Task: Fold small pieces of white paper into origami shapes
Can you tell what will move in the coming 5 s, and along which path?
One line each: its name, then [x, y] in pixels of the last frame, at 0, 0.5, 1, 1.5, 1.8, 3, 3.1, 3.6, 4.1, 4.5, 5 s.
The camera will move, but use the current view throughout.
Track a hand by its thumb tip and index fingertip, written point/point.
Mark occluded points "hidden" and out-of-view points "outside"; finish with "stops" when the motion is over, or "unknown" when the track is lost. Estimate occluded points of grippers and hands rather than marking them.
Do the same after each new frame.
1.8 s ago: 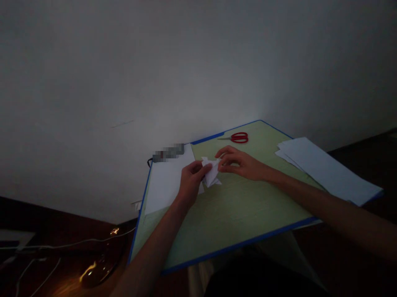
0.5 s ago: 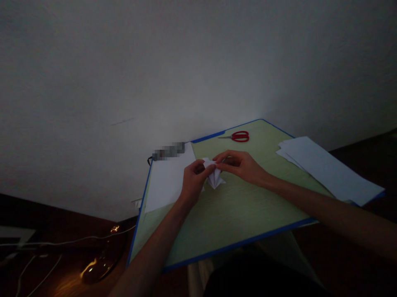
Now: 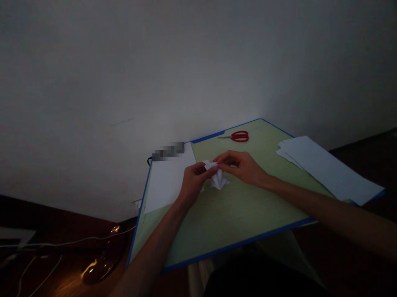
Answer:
left hand: [218, 167]/[216, 168] [214, 164]/[212, 163] [215, 164]/[213, 164] [215, 164]/[213, 166] [214, 164]/[213, 165] [216, 164]/[212, 170] [216, 164]/[212, 169] [213, 163]/[211, 169] [215, 164]/[210, 163] [216, 164]/[215, 167] [215, 164]/[213, 166]
right hand: [218, 167]/[218, 165] [218, 164]/[219, 156] [217, 164]/[219, 163] [217, 164]/[221, 163] [218, 162]/[223, 164] [215, 167]/[219, 169] [215, 168]/[218, 170] [216, 165]/[218, 171] [217, 162]/[219, 162] [216, 163]/[216, 163] [216, 163]/[214, 163]

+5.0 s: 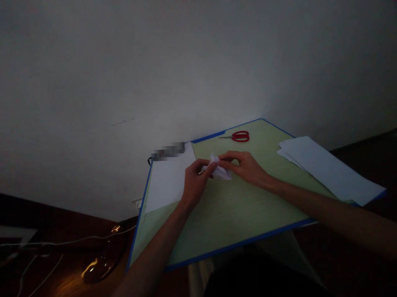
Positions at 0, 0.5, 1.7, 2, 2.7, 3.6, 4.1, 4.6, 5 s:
folded white origami paper: [219, 169] [219, 170] [214, 166] [213, 165] [213, 165] [210, 165] [217, 170] stops
left hand: [216, 164]/[214, 166] [217, 164]/[216, 165] [213, 161]/[211, 164] [211, 160]/[210, 163] [211, 160]/[208, 163] [207, 158]/[206, 162] [216, 164]/[215, 166] [218, 166]/[217, 169] [215, 163]/[214, 167]

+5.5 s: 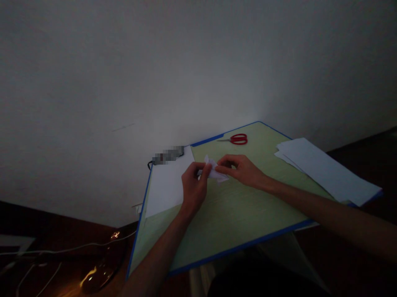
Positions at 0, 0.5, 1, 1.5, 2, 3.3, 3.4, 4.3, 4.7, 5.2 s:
left hand: [211, 165]/[209, 169] [209, 164]/[207, 168] [206, 163]/[205, 167] [204, 162]/[203, 165] [203, 162]/[202, 165] [202, 162]/[202, 166] [201, 162]/[202, 165] [202, 163]/[203, 166] [202, 163]/[203, 166] [205, 164]/[204, 168]
right hand: [215, 170]/[217, 170] [217, 168]/[213, 162] [215, 168]/[217, 169] [217, 170]/[214, 169] [216, 168]/[214, 164] [215, 168]/[217, 155] [214, 171]/[215, 160] [216, 171]/[215, 166] [213, 176]/[213, 166] [214, 177]/[215, 171]

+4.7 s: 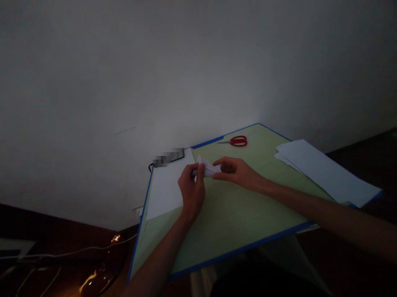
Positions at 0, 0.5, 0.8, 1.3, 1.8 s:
left hand: [202, 165]/[203, 168] [205, 166]/[204, 170] [206, 166]/[205, 169] [208, 166]/[208, 169] [212, 167]/[211, 173]
right hand: [213, 177]/[212, 168] [213, 178]/[215, 173] [214, 178]/[214, 173] [215, 177]/[218, 174] [216, 172]/[220, 169]

